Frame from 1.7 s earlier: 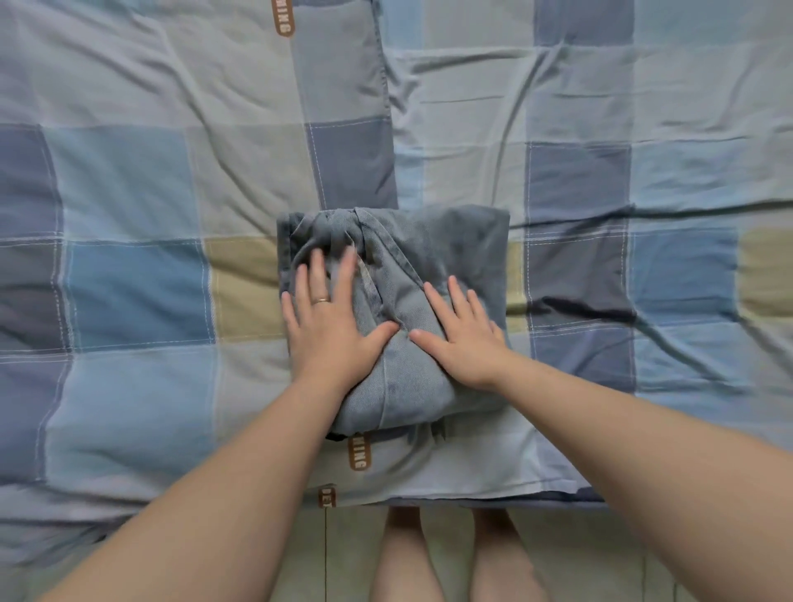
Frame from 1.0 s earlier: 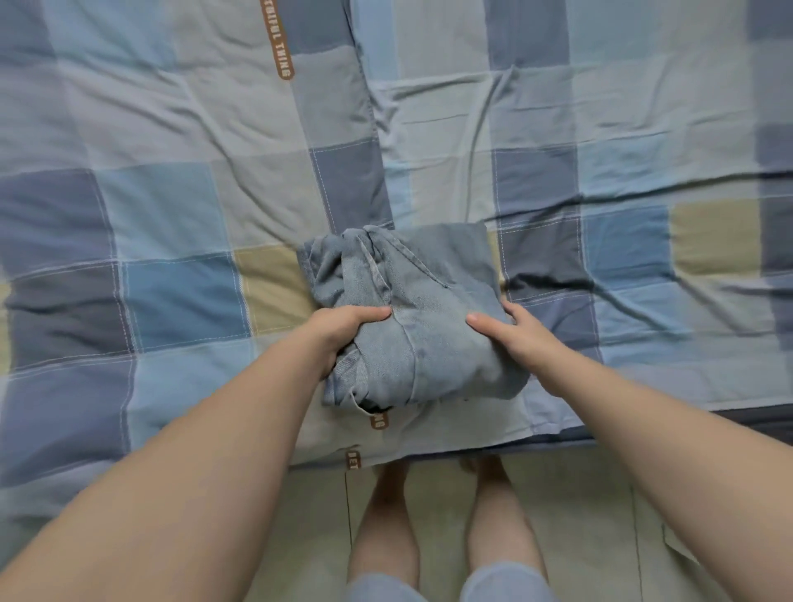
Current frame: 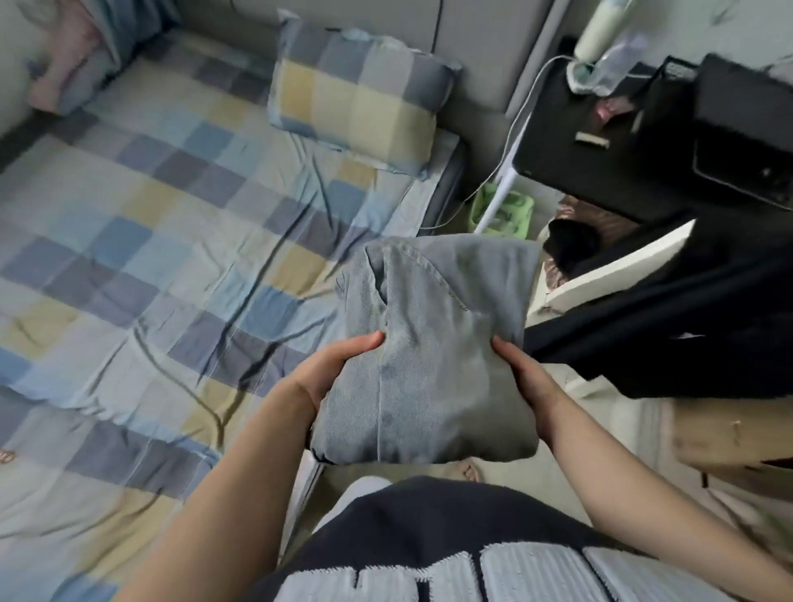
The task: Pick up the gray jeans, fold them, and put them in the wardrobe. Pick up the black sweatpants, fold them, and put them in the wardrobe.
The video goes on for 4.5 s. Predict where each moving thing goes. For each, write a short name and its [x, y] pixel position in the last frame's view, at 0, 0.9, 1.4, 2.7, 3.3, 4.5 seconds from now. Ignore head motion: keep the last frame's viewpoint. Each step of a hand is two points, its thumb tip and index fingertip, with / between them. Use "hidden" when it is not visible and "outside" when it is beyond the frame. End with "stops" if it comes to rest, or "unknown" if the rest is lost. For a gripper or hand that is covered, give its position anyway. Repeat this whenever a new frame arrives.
gray jeans: [428, 350] outside outside outside outside outside
left hand: [388, 354]/[406, 356] outside outside outside outside outside
right hand: [483, 344]/[464, 355] outside outside outside outside outside

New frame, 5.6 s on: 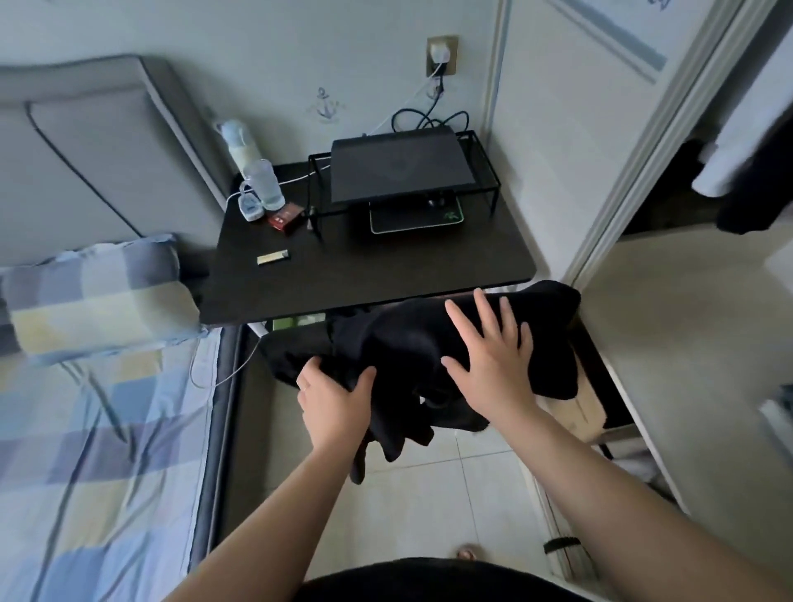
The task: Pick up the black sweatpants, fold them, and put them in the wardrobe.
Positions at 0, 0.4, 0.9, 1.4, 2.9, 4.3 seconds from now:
black sweatpants: [409, 360] [389, 371] [258, 359] outside outside outside
left hand: [369, 369]/[328, 364] [316, 354]/[314, 374] outside outside outside outside
right hand: [445, 359]/[452, 304] [397, 344]/[394, 306] [171, 239]/[165, 224] outside outside outside

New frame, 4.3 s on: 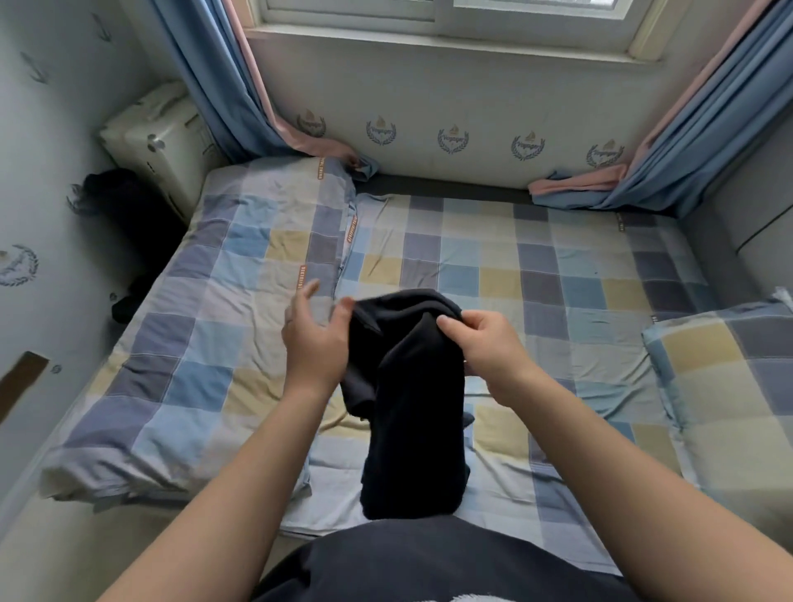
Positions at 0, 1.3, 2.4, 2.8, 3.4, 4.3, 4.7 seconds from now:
black sweatpants: [413, 400] [433, 397] [438, 416] [449, 421] [419, 432] [417, 441] [413, 415]
left hand: [348, 296]/[323, 283] [423, 366]/[402, 340] [384, 349]/[349, 337] [379, 370]/[381, 375] [296, 422]/[309, 412] [324, 468]/[318, 465] [320, 367]/[317, 369]
right hand: [437, 316]/[441, 338] [448, 326]/[440, 335] [442, 373]/[454, 380] [458, 392]/[463, 384] [539, 416]/[520, 407] [513, 446]/[511, 448] [516, 361]/[516, 361]

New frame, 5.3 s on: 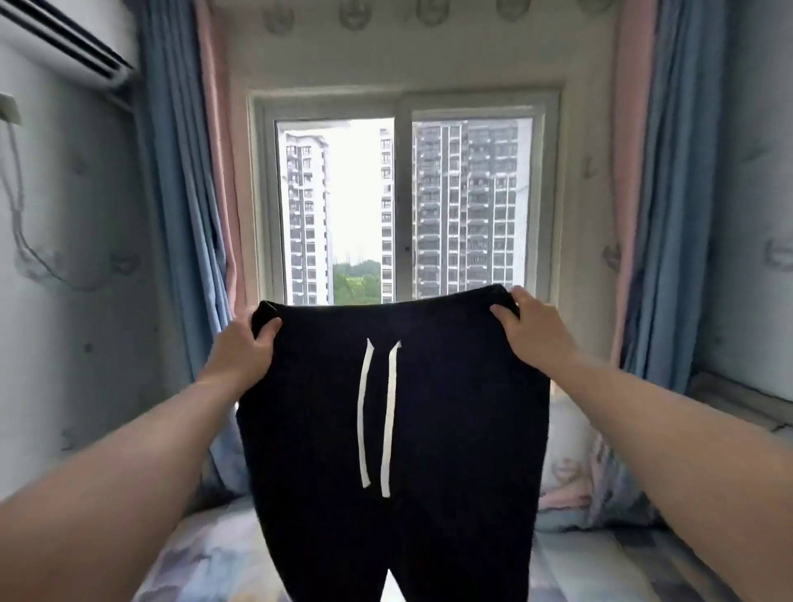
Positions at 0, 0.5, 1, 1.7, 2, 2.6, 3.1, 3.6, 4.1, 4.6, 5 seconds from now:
black sweatpants: [396, 447] [396, 341] [379, 322] [312, 342] [264, 358] outside outside outside outside outside outside
left hand: [277, 317]/[272, 324] [332, 185]/[319, 200] [372, 216]/[351, 191] [225, 233]/[236, 204] [123, 181]/[127, 154] unknown
right hand: [494, 303]/[502, 301] [446, 188]/[449, 192] [381, 139]/[367, 169] [337, 268]/[352, 264] [294, 220]/[311, 215] unknown

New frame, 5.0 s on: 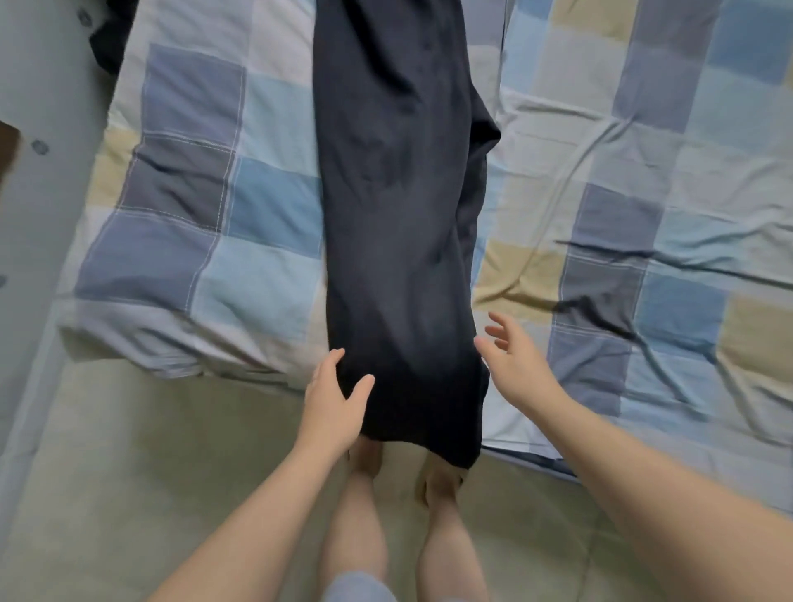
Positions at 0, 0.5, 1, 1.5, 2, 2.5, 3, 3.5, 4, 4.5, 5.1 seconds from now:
black sweatpants: [403, 223] [403, 264] [425, 278] [422, 295] [404, 315] [396, 348] [398, 498] [398, 365] [397, 256] [412, 257] [406, 227]
left hand: [368, 375]/[342, 349] [363, 366]/[355, 365] [399, 410]/[389, 399] [376, 427]/[376, 432] [331, 561]/[328, 520] outside outside outside [232, 207]/[248, 215] [318, 48]/[332, 63] [361, 250]/[355, 243]
right hand: [476, 334]/[488, 310] [480, 353]/[486, 368] [456, 384]/[480, 364] [447, 446]/[453, 433] outside/[446, 578] outside outside outside [519, 209]/[521, 216] [479, 60]/[472, 65] [467, 271]/[480, 264]

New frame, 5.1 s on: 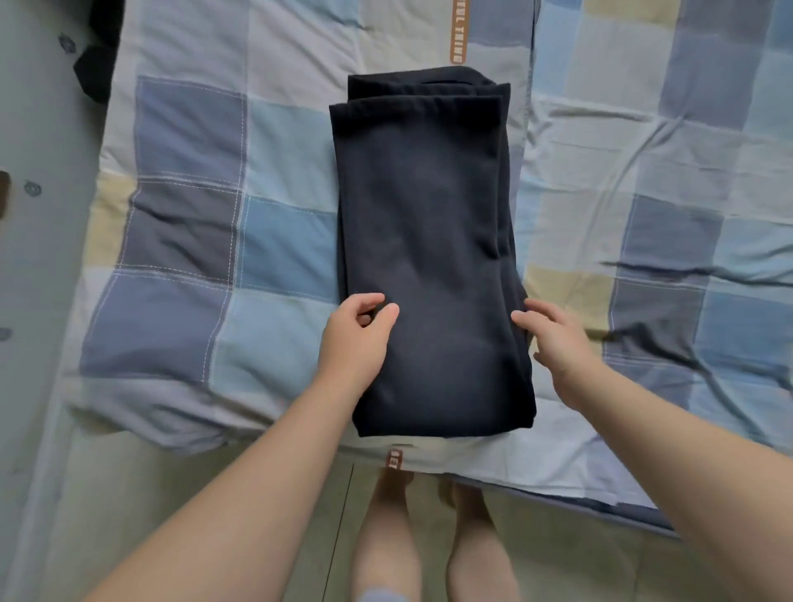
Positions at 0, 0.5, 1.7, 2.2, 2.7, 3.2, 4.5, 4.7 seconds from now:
black sweatpants: [431, 254] [433, 271] [435, 325] [441, 269] [437, 266] [442, 314] hidden hidden
left hand: [393, 303]/[384, 293] [390, 385]/[360, 368] [352, 355]/[356, 355] [409, 247]/[379, 204] [408, 266]/[341, 229] [421, 312]/[407, 342] unknown
right hand: [512, 314]/[522, 300] [488, 380]/[503, 377] [534, 354]/[528, 355] [485, 244]/[495, 234] [465, 300]/[503, 242] [495, 304]/[518, 297] unknown

